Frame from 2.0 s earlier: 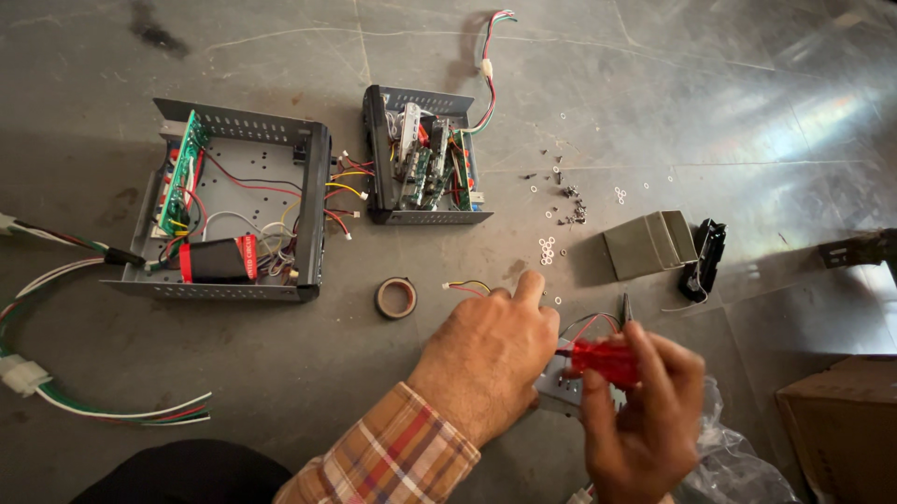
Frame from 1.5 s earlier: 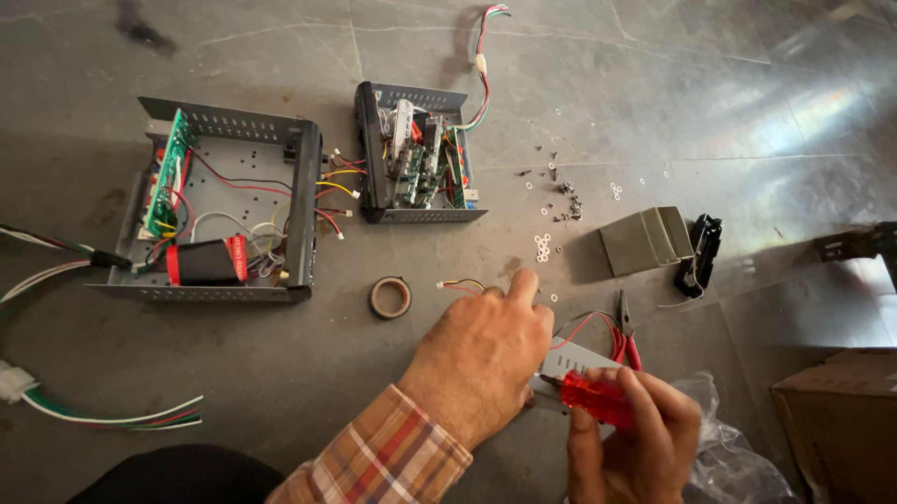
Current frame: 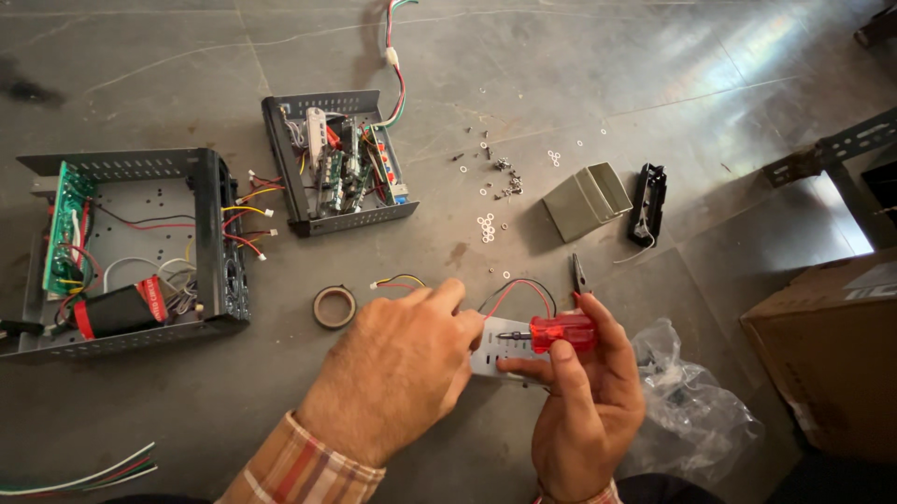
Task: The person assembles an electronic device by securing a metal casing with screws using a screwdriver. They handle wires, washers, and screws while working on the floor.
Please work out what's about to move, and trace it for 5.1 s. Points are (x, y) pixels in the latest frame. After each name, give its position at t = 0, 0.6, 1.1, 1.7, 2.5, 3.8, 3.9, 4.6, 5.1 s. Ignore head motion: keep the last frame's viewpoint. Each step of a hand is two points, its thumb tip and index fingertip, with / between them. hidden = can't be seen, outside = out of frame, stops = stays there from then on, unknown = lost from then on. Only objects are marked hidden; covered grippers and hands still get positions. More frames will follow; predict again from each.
red stubby screwdriver: (558, 333) (558, 333) (559, 332) (567, 331) (575, 336) (593, 347) (595, 348) (544, 348) (530, 344)
car stereo with silver metal casing and black faceplate: (502, 350) (496, 349) (502, 350) (501, 351) (539, 368) (539, 368) (539, 368) (484, 354) (480, 356)
small screw: hidden hidden hidden hidden (505, 317) (521, 315) (522, 316) (483, 346) (475, 344)
left hand: (464, 359)/(457, 348) (462, 377)/(457, 358) (482, 337)/(465, 330) (451, 299)/(461, 294) (484, 301)/(508, 311) (503, 312)/(528, 314) (503, 317)/(525, 316) (462, 394)/(461, 313) (462, 393)/(462, 319)
right hand: (566, 345)/(587, 298) (565, 346)/(585, 298) (567, 345)/(588, 297) (575, 346)/(597, 299) (573, 354)/(612, 312) (591, 360)/(634, 320) (598, 359)/(636, 319) (548, 350)/(579, 304) (531, 352)/(558, 304)

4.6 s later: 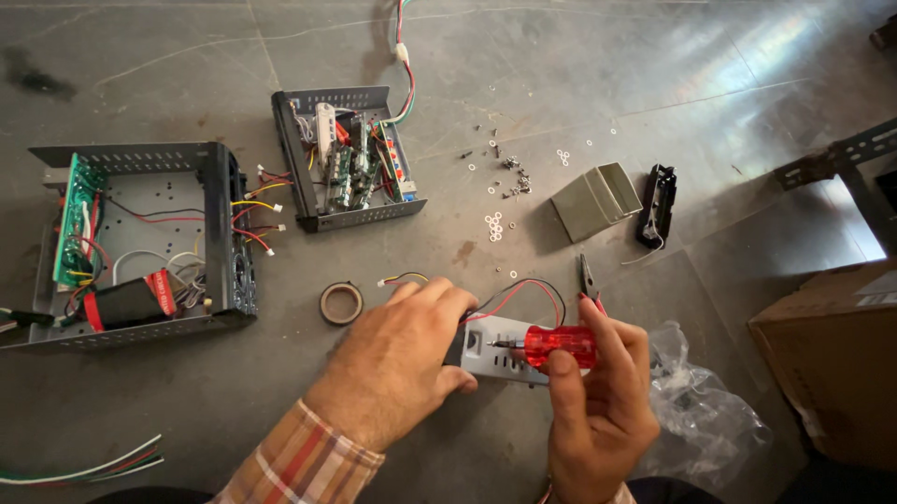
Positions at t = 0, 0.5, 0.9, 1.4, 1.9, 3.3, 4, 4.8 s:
red stubby screwdriver: (555, 347) (541, 343) (532, 344) (506, 341) (514, 336) (486, 346) (509, 338) (511, 350)
car stereo with silver metal casing and black faceplate: (499, 353) (494, 354) (489, 356) (480, 363) (478, 369) (506, 383) (522, 387) (495, 389)
left hand: (472, 392)/(472, 311) (472, 391)/(472, 317) (469, 389)/(469, 323) (467, 391)/(465, 329) (462, 384)/(459, 330) (465, 382)/(469, 324) (467, 390)/(473, 322) (469, 392)/(468, 330)
right hand: (559, 350)/(592, 304) (541, 351)/(570, 304) (531, 351)/(560, 302) (498, 352)/(520, 298) (500, 350)/(544, 296) (479, 355)/(500, 310) (482, 351)/(528, 300) (498, 372)/(540, 311)

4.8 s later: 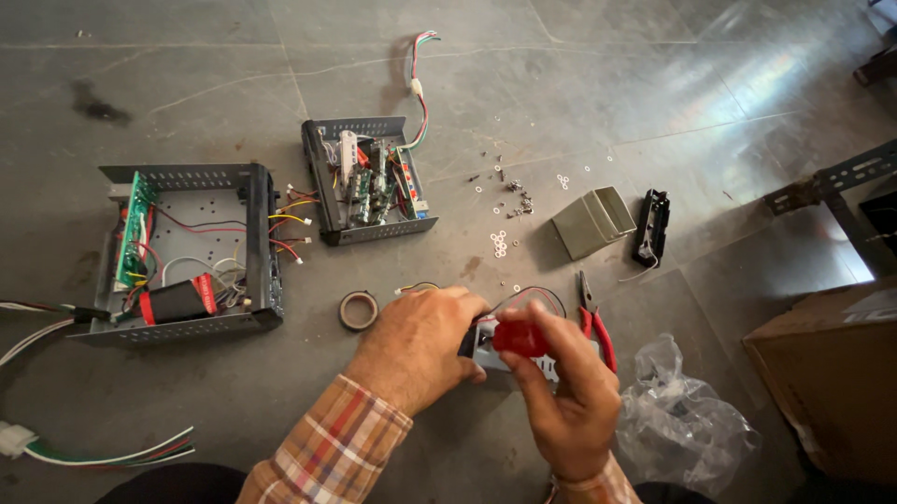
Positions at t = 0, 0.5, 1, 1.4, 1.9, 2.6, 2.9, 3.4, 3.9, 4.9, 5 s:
red stubby screwdriver: (517, 337) (518, 333) (518, 342) (526, 346) (520, 348) (519, 372) (527, 365) (500, 339) (487, 343) (490, 336) (491, 334)
car stereo with silver metal casing and black faceplate: (505, 358) (509, 356) (527, 360) (530, 363) (525, 371) (516, 385) (505, 392) stops
right hand: (507, 358)/(542, 301) (501, 347)/(534, 294) (494, 349)/(521, 293) (502, 354)/(534, 298) (496, 355)/(525, 300) (506, 382)/(522, 325) (509, 372)/(535, 326) (504, 362)/(501, 326) (527, 353)/(517, 331) (504, 362)/(496, 321) (500, 357)/(501, 318)

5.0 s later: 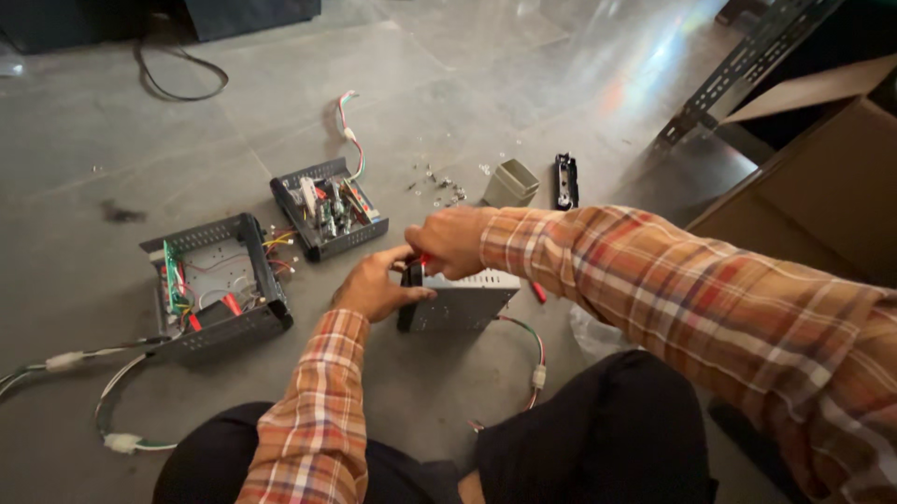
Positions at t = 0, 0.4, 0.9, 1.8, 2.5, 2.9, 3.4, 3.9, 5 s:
right hand: (436, 273)/(429, 248) (425, 266)/(428, 246) (425, 262)/(423, 250) (424, 264)/(427, 238) (418, 265)/(440, 254) (415, 263)/(437, 243) (427, 276)/(429, 252) (424, 240)/(436, 247) (433, 265)/(429, 252)

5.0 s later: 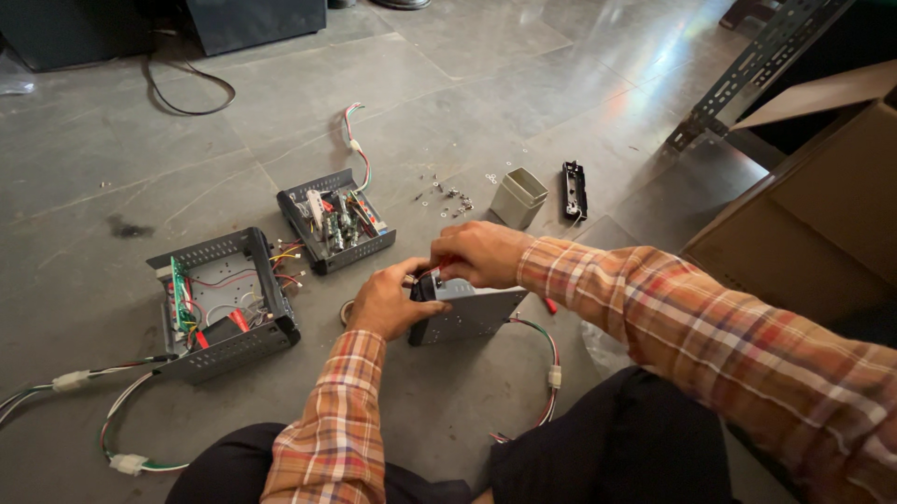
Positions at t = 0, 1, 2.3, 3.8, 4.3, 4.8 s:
red stubby screwdriver: (444, 265) hidden hidden (515, 381) (512, 374) (507, 373)
car stereo with silver metal casing and black faceplate: (465, 309) (464, 312) (455, 318) (446, 315) stops
left hand: (447, 312)/(432, 268) (448, 310)/(432, 267) (445, 305)/(433, 271) (420, 284)/(407, 304) stops
right hand: (446, 280)/(441, 266) (452, 283)/(434, 281) (429, 280)/(438, 267) (504, 387)/(513, 364) (500, 377)/(512, 352) (495, 378)/(506, 352)

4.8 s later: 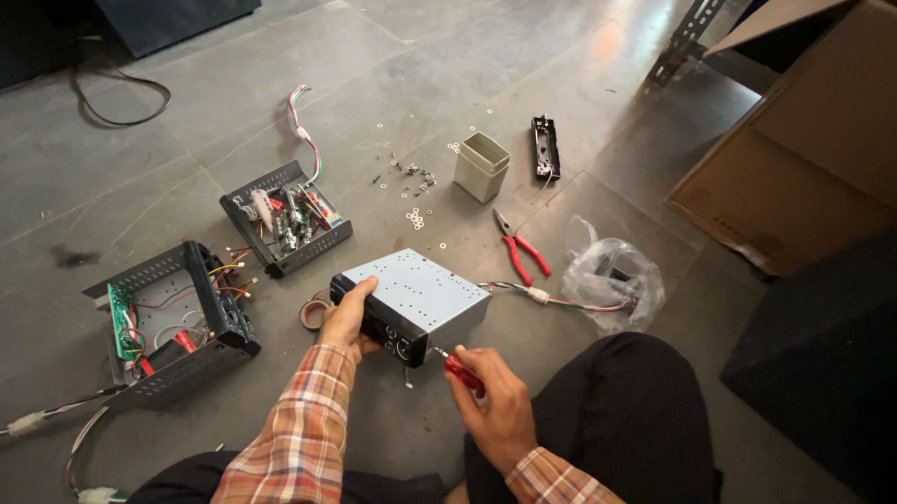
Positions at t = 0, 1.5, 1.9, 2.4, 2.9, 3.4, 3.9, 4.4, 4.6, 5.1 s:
red stubby screwdriver: (461, 371) (456, 368) (463, 369) (456, 367) (456, 370) (456, 389) (481, 360) (482, 350) (472, 367) (489, 359)
car stereo with silver metal casing and black faceplate: (413, 304) (411, 302) (413, 304) (413, 305) (414, 306) (406, 304) (366, 271) (361, 288) (358, 290) (372, 322)
left hand: (373, 280)/(378, 296) (377, 281)/(381, 292) (380, 282)/(382, 295) (381, 282)/(381, 299) (385, 283)/(385, 298) (390, 275)/(368, 287) (393, 284)/(348, 259) (397, 296)/(358, 264) (400, 297)/(364, 254) (400, 323)/(401, 298)
right hand: (449, 377)/(459, 348) (445, 371)/(453, 348) (450, 370)/(457, 353) (457, 368)/(456, 362) (458, 371)/(457, 368) (446, 394)/(449, 379) (474, 365)/(481, 339) (481, 348)/(482, 338) (469, 385)/(475, 353) (485, 335)/(500, 340)

